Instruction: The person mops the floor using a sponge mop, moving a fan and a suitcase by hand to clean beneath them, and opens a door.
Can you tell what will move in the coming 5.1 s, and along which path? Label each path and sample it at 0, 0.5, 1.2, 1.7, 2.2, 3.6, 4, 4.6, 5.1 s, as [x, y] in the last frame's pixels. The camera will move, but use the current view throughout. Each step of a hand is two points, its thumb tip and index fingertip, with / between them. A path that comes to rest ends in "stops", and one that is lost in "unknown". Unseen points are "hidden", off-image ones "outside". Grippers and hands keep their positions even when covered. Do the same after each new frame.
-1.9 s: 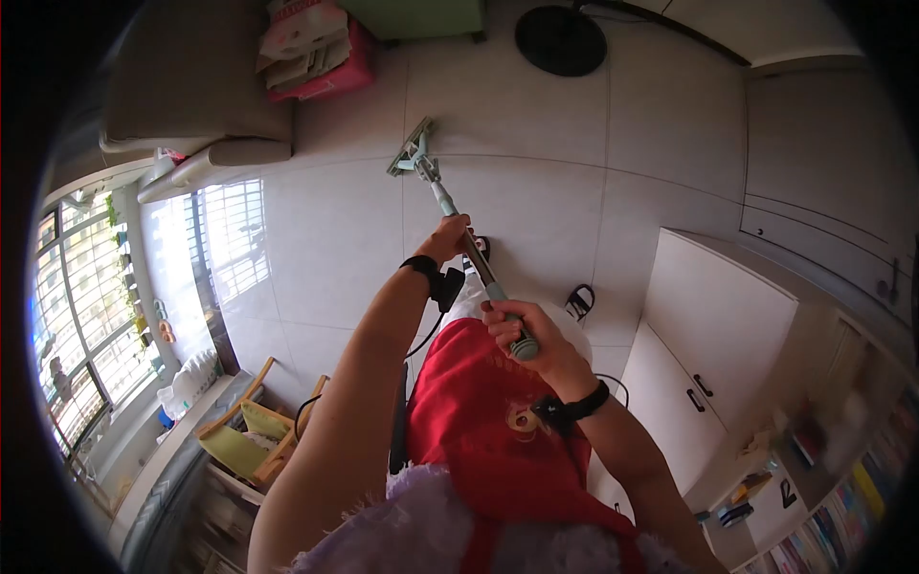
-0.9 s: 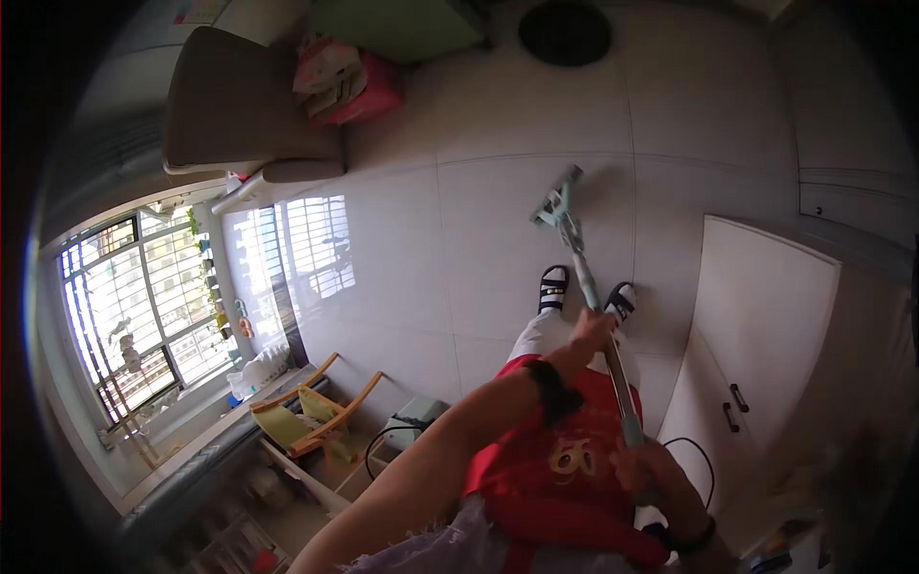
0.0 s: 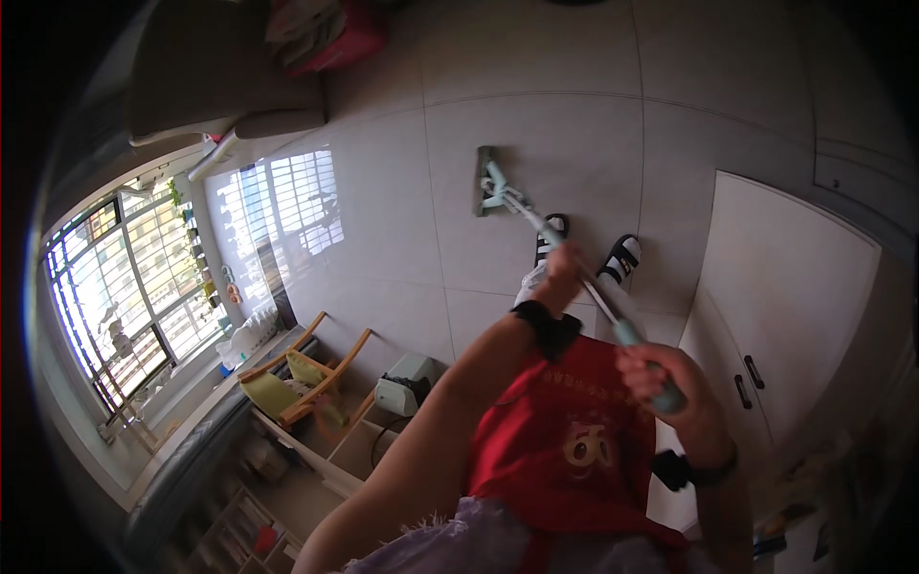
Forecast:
pale green sponge mop: [551, 237] [656, 248] [614, 211] [662, 253] [659, 115] [641, 119] [612, 161] [668, 292] [710, 213]
left hand: [572, 245]/[576, 250] [671, 274]/[668, 279] [615, 225]/[614, 233] [665, 283]/[657, 286] [652, 137]/[642, 141] [646, 152]/[633, 153] [617, 200]/[604, 209] [667, 331]/[651, 325] [696, 241]/[682, 238]
right hand: [638, 352]/[631, 353] [695, 454]/[679, 442] [666, 365]/[659, 364] [681, 450]/[673, 444] [668, 231]/[670, 241] [655, 248]/[654, 252] [615, 303]/[617, 310] [669, 464]/[661, 466] [691, 354]/[690, 354]

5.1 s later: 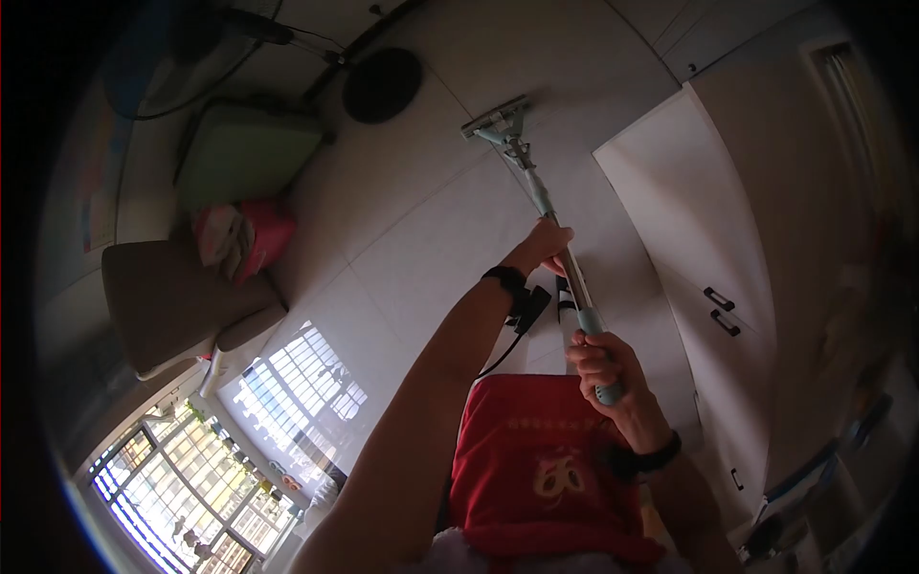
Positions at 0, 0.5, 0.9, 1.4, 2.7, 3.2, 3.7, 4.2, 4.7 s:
pale green sponge mop: [546, 208] [542, 306] [527, 334] [550, 374] [502, 413] [479, 411] [461, 412] [440, 456] [428, 430]
left hand: [572, 234]/[563, 241] [563, 339]/[545, 334] [547, 358]/[537, 362] [559, 394]/[548, 391] [504, 426]/[493, 409] [474, 433]/[463, 417] [454, 437]/[443, 418] [441, 469]/[437, 465] [438, 438]/[432, 431]
right hand: [593, 344]/[591, 344] [547, 462]/[552, 467] [522, 477]/[528, 487] [555, 517]/[552, 516] [476, 524]/[475, 525] [441, 499]/[439, 495] [420, 489]/[418, 484] [400, 534]/[400, 533] [395, 527]/[404, 524]

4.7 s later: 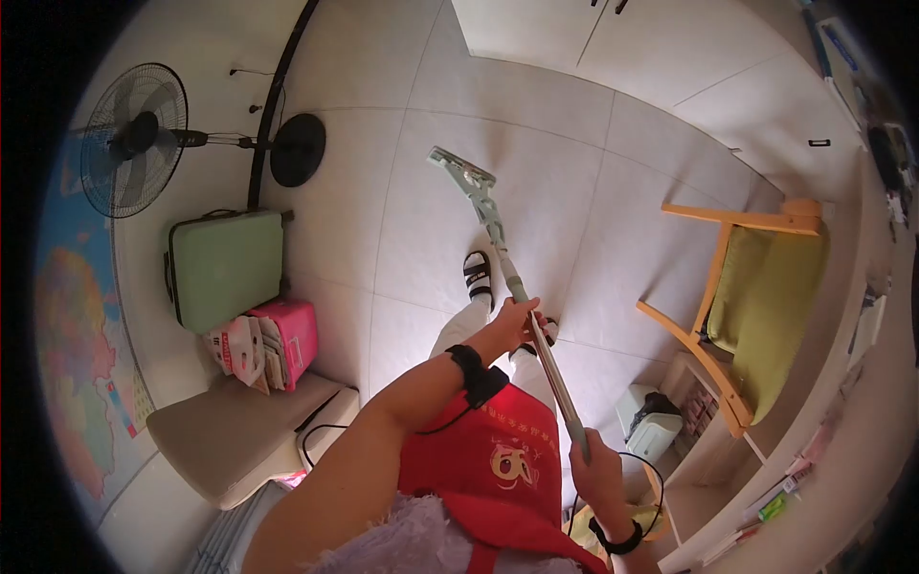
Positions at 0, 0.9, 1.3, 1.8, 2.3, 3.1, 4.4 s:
pale green sponge mop: [515, 284] [514, 240] [543, 307] [528, 273] [542, 320] [507, 250] [565, 340]
left hand: [538, 299]/[530, 304] [524, 256]/[522, 265] [558, 324]/[551, 329] [534, 279]/[528, 287] [549, 336]/[545, 337] [516, 257]/[506, 265] [570, 376]/[566, 373]
right hand: [576, 446]/[585, 435] [539, 377]/[535, 384] [572, 457]/[567, 459] [548, 416]/[544, 419] [555, 466]/[552, 468] [522, 374]/[514, 384] [593, 462]/[585, 468]

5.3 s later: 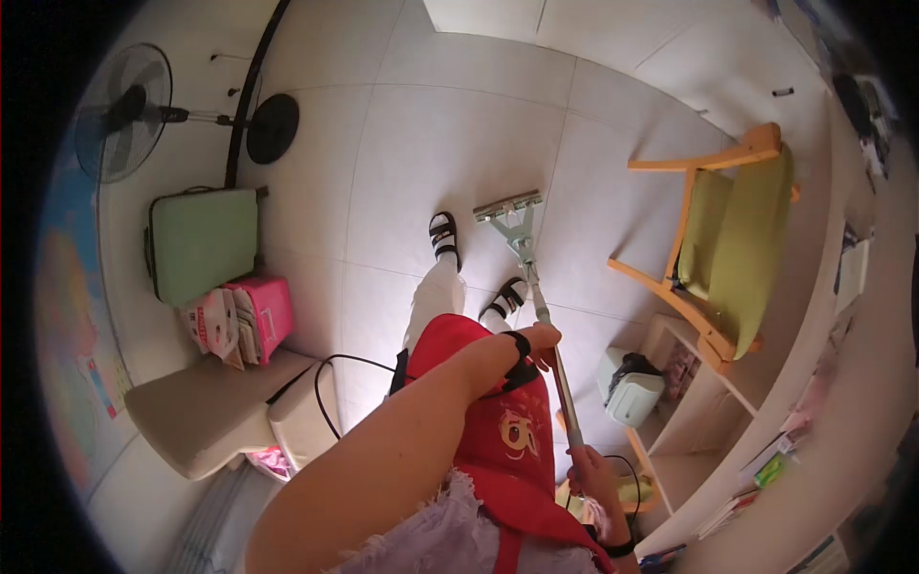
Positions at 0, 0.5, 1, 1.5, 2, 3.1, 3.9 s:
pale green sponge mop: [541, 309] [571, 334] [480, 226] [314, 80] outside hidden hidden
left hand: [559, 344]/[554, 346] [596, 340]/[592, 342] [536, 238]/[529, 241] [379, 82]/[389, 91] outside unknown
right hand: [576, 450]/[568, 458] [602, 536]/[603, 530] [557, 509]/[590, 482] [236, 190]/[272, 171] unknown

